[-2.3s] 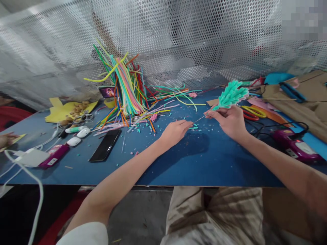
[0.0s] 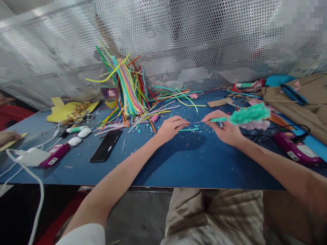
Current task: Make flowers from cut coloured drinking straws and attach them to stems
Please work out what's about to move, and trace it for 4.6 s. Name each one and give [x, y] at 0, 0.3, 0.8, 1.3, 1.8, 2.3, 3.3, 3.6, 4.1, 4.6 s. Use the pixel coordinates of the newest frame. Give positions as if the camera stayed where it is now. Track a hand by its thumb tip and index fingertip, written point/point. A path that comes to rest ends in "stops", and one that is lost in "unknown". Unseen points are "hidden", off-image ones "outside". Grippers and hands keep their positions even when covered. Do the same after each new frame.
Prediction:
green and pink flower on wire stem: [243, 117] [237, 106] [232, 109] [225, 135] [221, 136] [235, 116] [218, 80] [222, 76] [212, 77] [221, 68]
left hand: [187, 126]/[190, 125] [188, 127]/[190, 125] [183, 123]/[186, 121] [182, 121]/[183, 120] [181, 120]/[182, 120] [184, 125]/[187, 124] [201, 134]/[200, 134] [185, 120]/[185, 123] [190, 129]/[189, 129] [198, 132]/[199, 130]
right hand: [207, 123]/[204, 124] [208, 118]/[206, 119] [209, 118]/[207, 119] [206, 131]/[199, 129] [211, 135]/[202, 131] unknown

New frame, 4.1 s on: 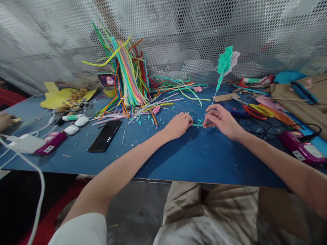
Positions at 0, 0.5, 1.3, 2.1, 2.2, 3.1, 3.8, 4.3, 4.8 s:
green and pink flower on wire stem: [224, 67] [236, 56] [229, 55] [222, 63] [201, 66] [161, 94] [161, 102] stops
left hand: [192, 123]/[191, 123] [203, 127]/[203, 124] [202, 126]/[202, 127] [199, 125]/[201, 121] [198, 121]/[200, 114] [178, 100]/[178, 104] [178, 101]/[177, 113] [181, 104]/[184, 111] [176, 101]/[182, 110]
right hand: [208, 116]/[208, 112] [209, 115]/[207, 114] [206, 118]/[204, 115] [206, 118]/[202, 119] [207, 117]/[203, 118] [205, 120]/[203, 121] [213, 117]/[210, 119] [218, 117]/[211, 113] [216, 117]/[211, 107]

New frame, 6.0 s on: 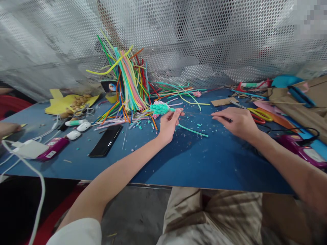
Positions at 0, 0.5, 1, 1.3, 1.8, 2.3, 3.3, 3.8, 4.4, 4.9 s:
green and pink flower on wire stem: [162, 109] [163, 111] [171, 118] [179, 124] [192, 111] [192, 124] [180, 114] [179, 115] [179, 119] [183, 118]
left hand: [180, 110]/[183, 111] [182, 112]/[184, 116] [193, 122]/[192, 120] [200, 129]/[199, 127] [193, 125]/[182, 102] [198, 139]/[198, 112] [183, 116]/[183, 112] [184, 117]/[184, 111] [180, 123]/[184, 118] [187, 119]/[185, 117]
right hand: [216, 119]/[212, 117] [213, 120]/[210, 119] [211, 124]/[207, 124] [205, 131]/[200, 131] [214, 118]/[212, 117] [214, 120]/[212, 120] [226, 107]/[225, 107] [232, 104]/[228, 101] [226, 108]/[223, 100] [225, 108]/[224, 100]

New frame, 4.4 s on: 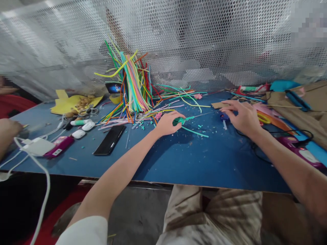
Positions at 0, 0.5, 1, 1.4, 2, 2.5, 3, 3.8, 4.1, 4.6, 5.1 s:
green and pink flower on wire stem: [181, 120] [184, 119] [185, 119] [182, 116] [186, 118] [189, 119] [186, 121] [196, 85] [218, 75] [219, 78] [237, 86]
left hand: [181, 124]/[185, 119] [189, 120]/[187, 119] [187, 119]/[187, 118] [185, 117]/[185, 117] [185, 120]/[190, 117] [188, 121]/[191, 118] [190, 123]/[192, 121] [199, 132]/[206, 130] [204, 130]/[205, 124] [205, 133]/[206, 131] [202, 132]/[202, 132]
right hand: [225, 110]/[223, 103] [225, 110]/[224, 102] [219, 116]/[217, 115] [217, 117]/[215, 116] [219, 116]/[215, 115] [217, 118]/[214, 117] [214, 118]/[213, 118] [216, 113]/[214, 112] [210, 117]/[209, 118] [207, 121]/[206, 122] [218, 111]/[219, 112]

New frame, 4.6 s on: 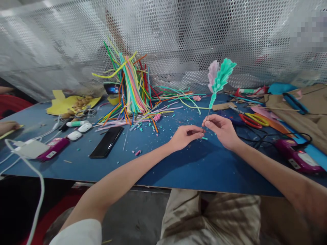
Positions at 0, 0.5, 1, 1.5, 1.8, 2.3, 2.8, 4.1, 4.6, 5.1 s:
green and pink flower on wire stem: [219, 80] [236, 89] [241, 101] [241, 101] [239, 103] [238, 104] [247, 98] [244, 103] [245, 103] [247, 101]
left hand: [204, 135]/[205, 133] [201, 134]/[201, 135] [195, 129]/[196, 127] [194, 127]/[195, 127] [192, 126]/[193, 128] [190, 127]/[192, 129] [192, 128]/[193, 128] [191, 122]/[189, 124] [191, 124]/[190, 125] [191, 124]/[192, 124]
right hand: [206, 123]/[205, 124] [217, 114]/[218, 114] [223, 110]/[224, 114] [220, 112]/[221, 116] [219, 112]/[218, 116] [219, 113]/[218, 115] [228, 107]/[228, 112] [222, 112]/[221, 114] [224, 111]/[222, 115] [226, 109]/[225, 114]

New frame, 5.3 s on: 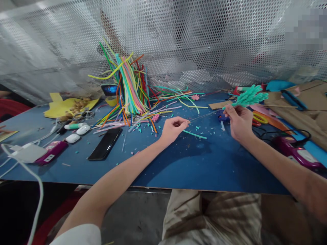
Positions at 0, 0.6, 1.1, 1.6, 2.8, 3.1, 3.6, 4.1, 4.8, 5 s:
green and pink flower on wire stem: [247, 98] [252, 97] [233, 104] [236, 104] [246, 98] [249, 97] [234, 105] [234, 107] [225, 113] [225, 113]
left hand: [189, 123]/[189, 124] [186, 121]/[184, 123] [196, 128]/[197, 130] [195, 128]/[193, 130] [189, 122]/[186, 127] [184, 119]/[182, 121] [192, 127]/[195, 122] [192, 128]/[195, 125] [193, 128]/[199, 124] [193, 127]/[198, 125]
right hand: [227, 106]/[227, 113] [231, 104]/[231, 109] [213, 117]/[213, 118] [215, 116]/[214, 119] [225, 106]/[227, 112] [230, 103]/[230, 108] [213, 115]/[216, 123] [211, 117]/[213, 121] [206, 121]/[206, 120] [206, 123]/[204, 121]

